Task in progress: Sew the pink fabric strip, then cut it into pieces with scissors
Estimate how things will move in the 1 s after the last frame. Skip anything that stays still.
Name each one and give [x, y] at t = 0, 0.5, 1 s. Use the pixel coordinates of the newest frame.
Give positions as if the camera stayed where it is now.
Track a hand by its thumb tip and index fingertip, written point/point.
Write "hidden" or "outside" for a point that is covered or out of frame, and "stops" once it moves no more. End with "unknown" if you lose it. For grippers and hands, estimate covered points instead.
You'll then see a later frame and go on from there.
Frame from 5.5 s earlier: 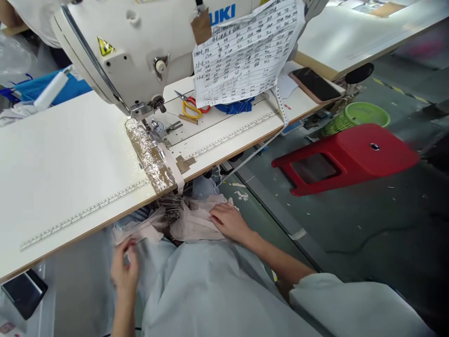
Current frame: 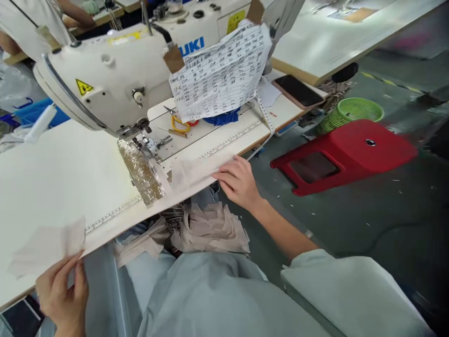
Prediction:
pink fabric strip: [140, 212] [100, 278] hidden
left hand: [83, 258]/[79, 252] [116, 277]/[113, 266] [198, 252]/[199, 255]
right hand: [219, 177]/[212, 177] [202, 234]/[203, 238] [210, 236]/[211, 237]

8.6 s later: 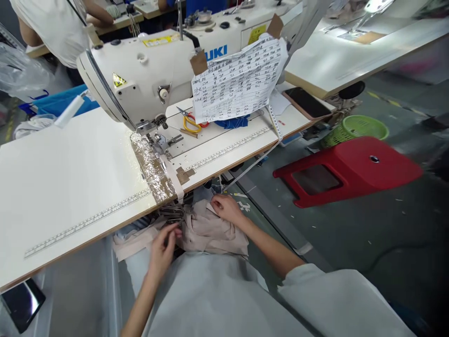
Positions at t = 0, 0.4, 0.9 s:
pink fabric strip: hidden [203, 218] [173, 232]
left hand: [174, 233]/[177, 226] [205, 211]/[205, 223] [113, 252]/[105, 265]

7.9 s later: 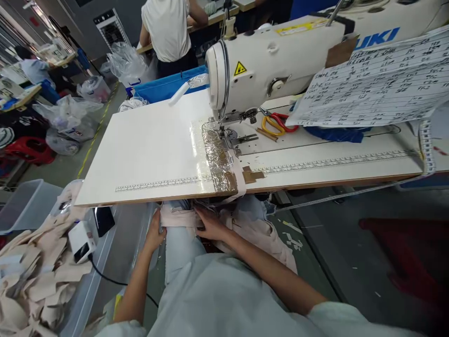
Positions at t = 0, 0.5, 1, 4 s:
bundle of pink fabric pieces: [184, 220] [185, 227] [246, 241] [277, 267]
white paper slip: outside outside outside [348, 244]
left hand: [163, 228]/[161, 210] [165, 228]/[166, 214] [218, 240]/[223, 227] [244, 222]/[261, 228]
right hand: [199, 232]/[193, 211] [195, 238]/[194, 232] [309, 288]/[301, 262] outside

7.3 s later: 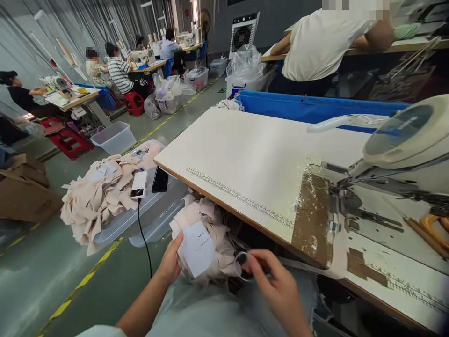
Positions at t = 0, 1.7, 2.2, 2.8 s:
bundle of pink fabric pieces: [205, 242] [157, 211] [153, 213] [156, 220]
white paper slip: [197, 248] [153, 226] [153, 230] [154, 235]
left hand: [183, 232]/[191, 229] [143, 232]/[150, 238] [150, 235]/[157, 224] [149, 241]/[150, 231]

